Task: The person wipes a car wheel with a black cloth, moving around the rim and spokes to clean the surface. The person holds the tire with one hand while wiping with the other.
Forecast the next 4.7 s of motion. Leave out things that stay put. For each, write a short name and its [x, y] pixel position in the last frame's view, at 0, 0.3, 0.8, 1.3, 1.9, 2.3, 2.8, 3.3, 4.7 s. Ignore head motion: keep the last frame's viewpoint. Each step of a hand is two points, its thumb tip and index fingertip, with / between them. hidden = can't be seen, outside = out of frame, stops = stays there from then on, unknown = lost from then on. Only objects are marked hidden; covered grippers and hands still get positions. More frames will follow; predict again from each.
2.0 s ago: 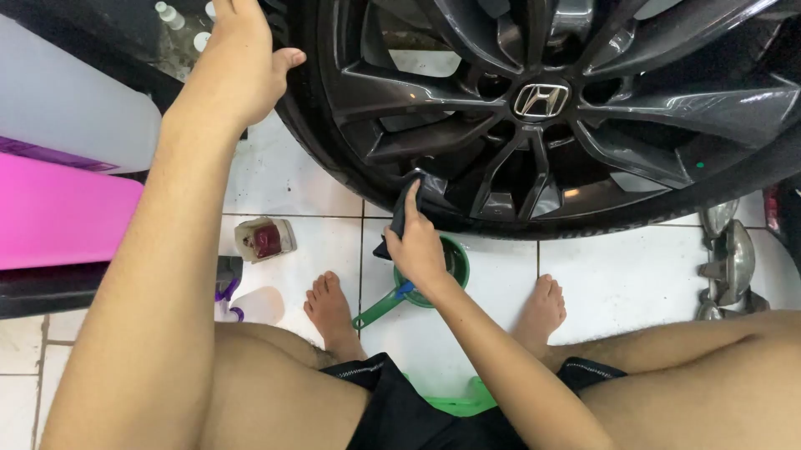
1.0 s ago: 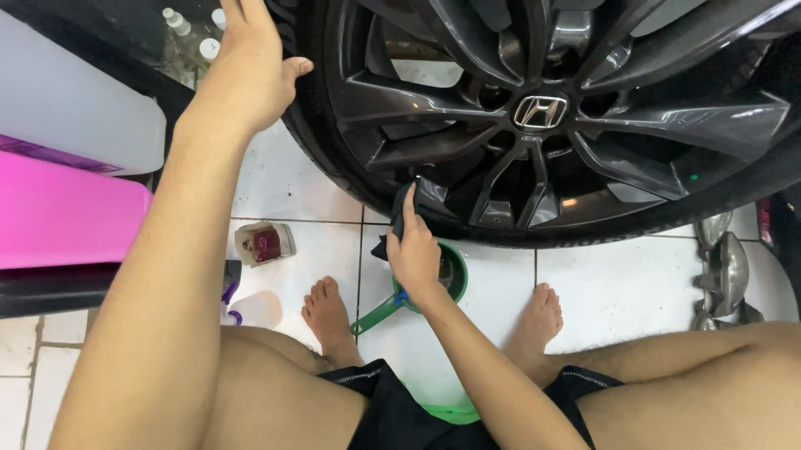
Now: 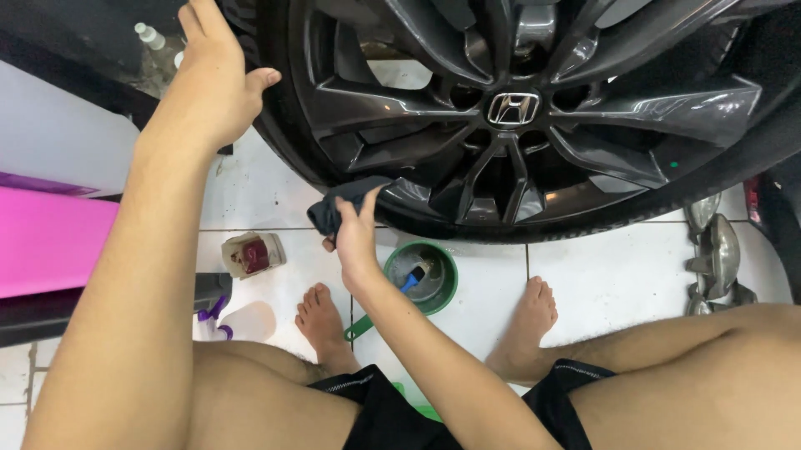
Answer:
black cloth: [340, 202] [361, 192] [377, 195] [401, 191] [450, 168] [443, 166] [382, 181] [348, 187] [392, 158]
right hand: [339, 205]/[368, 171] [361, 192]/[369, 166] [377, 195]/[409, 160] [402, 190]/[422, 145] [438, 180]/[481, 131] [424, 196]/[452, 131] [365, 216]/[377, 149] [336, 207]/[358, 147] [397, 155]/[412, 146]

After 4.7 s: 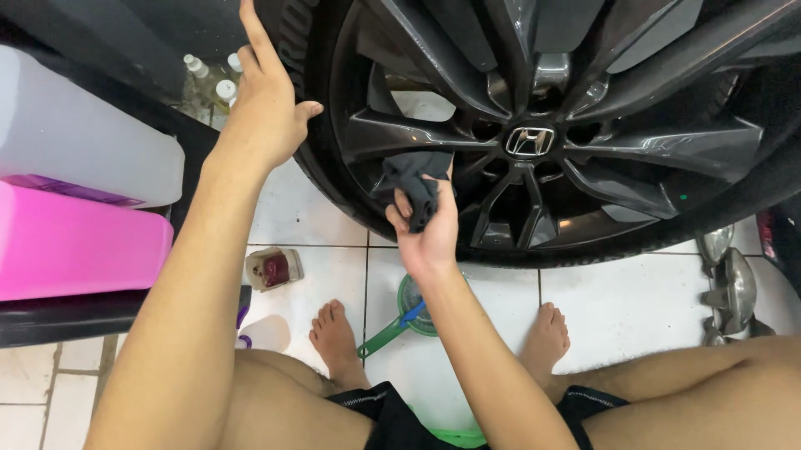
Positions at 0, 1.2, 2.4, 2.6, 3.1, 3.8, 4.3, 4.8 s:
black cloth: [417, 183] [375, 203] [371, 193] [369, 197] [359, 188] [384, 158] [405, 141] [343, 165]
left hand: [314, 105]/[248, 1] [316, 106]/[245, 8] [317, 109]/[269, 28] [320, 107]/[272, 35] [319, 105]/[271, 29] [319, 110]/[257, 20] [322, 108]/[247, 8] [321, 106]/[247, 2]
right hand: [422, 180]/[436, 172] [367, 230]/[377, 179] [379, 231]/[373, 180] [375, 229]/[367, 170] [370, 234]/[350, 175] [388, 204]/[381, 149] [408, 195]/[407, 135] [365, 203]/[343, 143]

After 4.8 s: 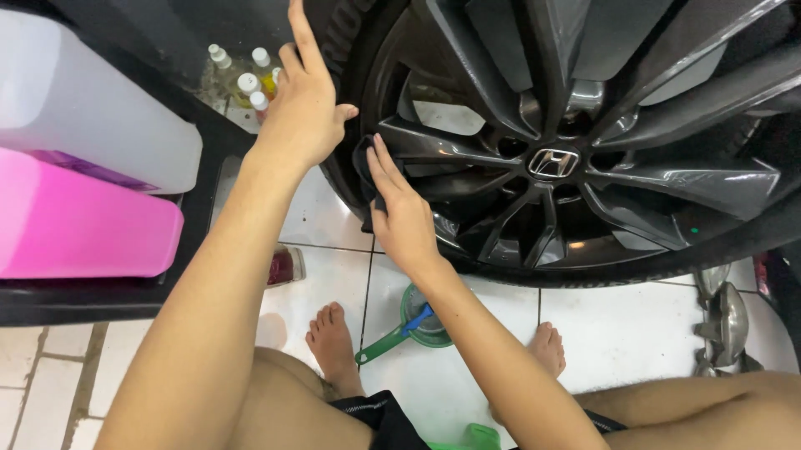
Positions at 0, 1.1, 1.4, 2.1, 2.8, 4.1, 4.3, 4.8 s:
black cloth: [367, 169] [488, 176] [491, 185] [512, 175] [531, 192] [536, 205] [541, 204] [511, 213]
left hand: [350, 109]/[293, 1] [353, 115]/outside [353, 114]/outside [352, 113]/outside stops
right hand: [384, 208]/[369, 147] [485, 218]/[493, 159] [485, 221]/[493, 161] [522, 180]/[529, 182] [536, 226]/[514, 171] [531, 257]/[532, 190] [524, 257]/[536, 189] [494, 256]/[500, 193]

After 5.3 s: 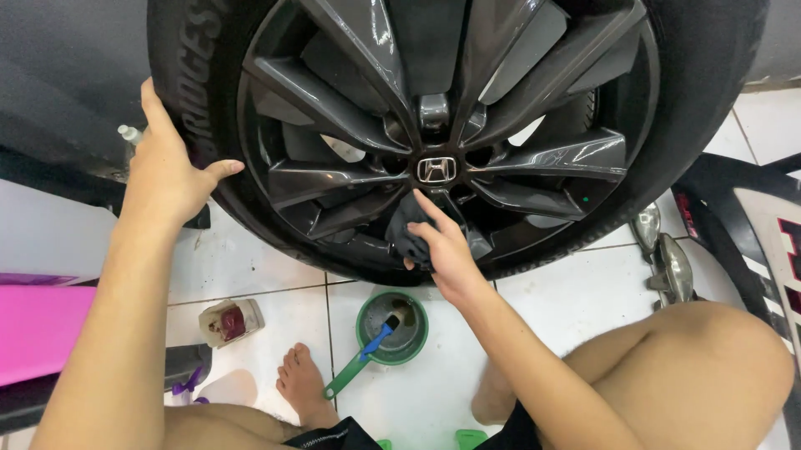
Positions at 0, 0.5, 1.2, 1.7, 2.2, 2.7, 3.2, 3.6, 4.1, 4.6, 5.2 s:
black cloth: [413, 228] [457, 228] [458, 230] [460, 254] [470, 257] [472, 284] [500, 273] [495, 249] [501, 227] [515, 220] [521, 230]
left hand: [239, 166]/[146, 76] [239, 166]/[147, 78] [237, 169]/[138, 81] [239, 170]/[144, 83] [239, 170]/[145, 79] [232, 164]/[173, 109] [218, 163]/[180, 152] [212, 162]/[197, 157] [213, 167]/[184, 140] [218, 163]/[170, 141] [238, 170]/[165, 92]
right hand: [409, 226]/[411, 189] [461, 246]/[460, 198] [461, 248]/[453, 200] [460, 254]/[469, 212] [463, 279]/[473, 238] [472, 296]/[482, 255] [511, 277]/[532, 248] [503, 251]/[531, 221] [499, 241]/[518, 197] [513, 238]/[527, 192] [518, 234]/[556, 199]

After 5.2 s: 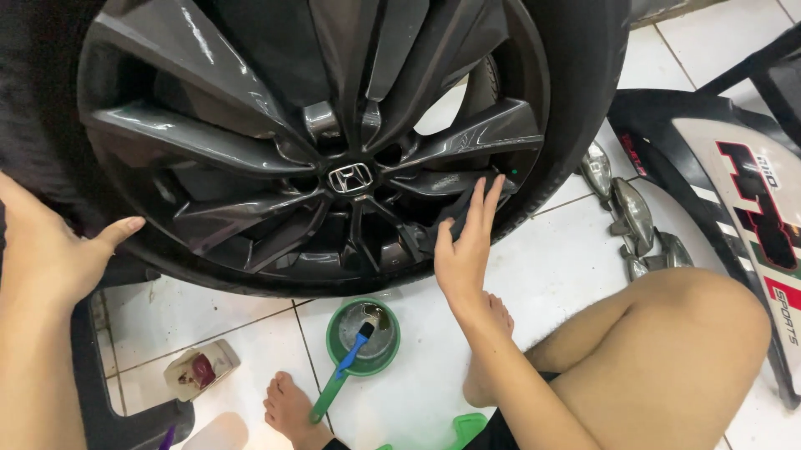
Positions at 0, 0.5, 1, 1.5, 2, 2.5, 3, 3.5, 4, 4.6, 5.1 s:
black cloth: [456, 216] [410, 220] [403, 211] [417, 176] [457, 164] [520, 163] [475, 175] [458, 165] [467, 151] [415, 173] [391, 193]
left hand: [136, 222]/[18, 160] [139, 218]/outside [139, 218]/outside [138, 219]/outside [131, 215]/[23, 173] [134, 216]/[62, 237] [131, 213]/[74, 232] [132, 217]/[46, 181] [138, 222]/outside stops
right hand: [454, 221]/[483, 177] [404, 233]/[408, 176] [400, 232]/[407, 182] [414, 207]/[409, 151] [458, 199]/[461, 133] [503, 186]/[530, 141] [474, 178]/[493, 130] [462, 187]/[466, 124] [449, 192]/[463, 120] [404, 190]/[420, 128] [391, 181]/[410, 135]

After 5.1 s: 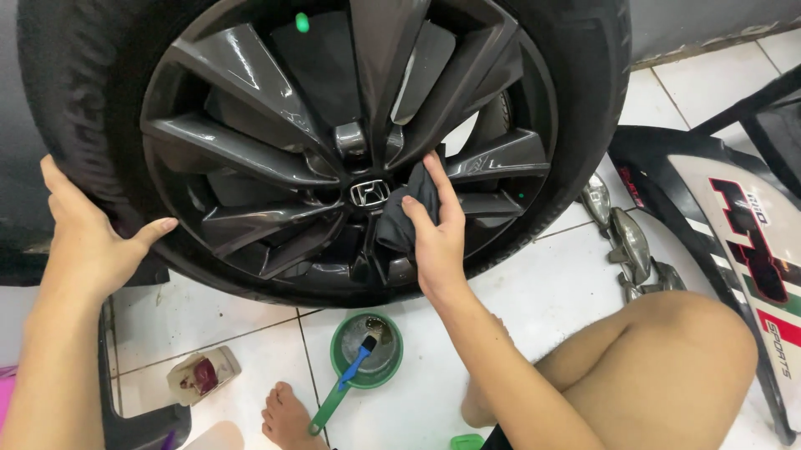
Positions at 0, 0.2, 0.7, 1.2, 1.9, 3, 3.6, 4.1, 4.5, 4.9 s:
black cloth: [408, 210] [418, 209] [435, 185] [440, 172] [496, 126] [522, 82] [533, 75] [547, 138] [535, 135] [539, 123]
right hand: [409, 199]/[428, 158] [426, 203]/[437, 158] [448, 180]/[463, 139] [444, 169]/[486, 118] [496, 137]/[523, 73] [505, 103]/[510, 60] [526, 128]/[511, 65] [549, 186]/[527, 128] [533, 177]/[512, 131] [534, 158]/[514, 119]

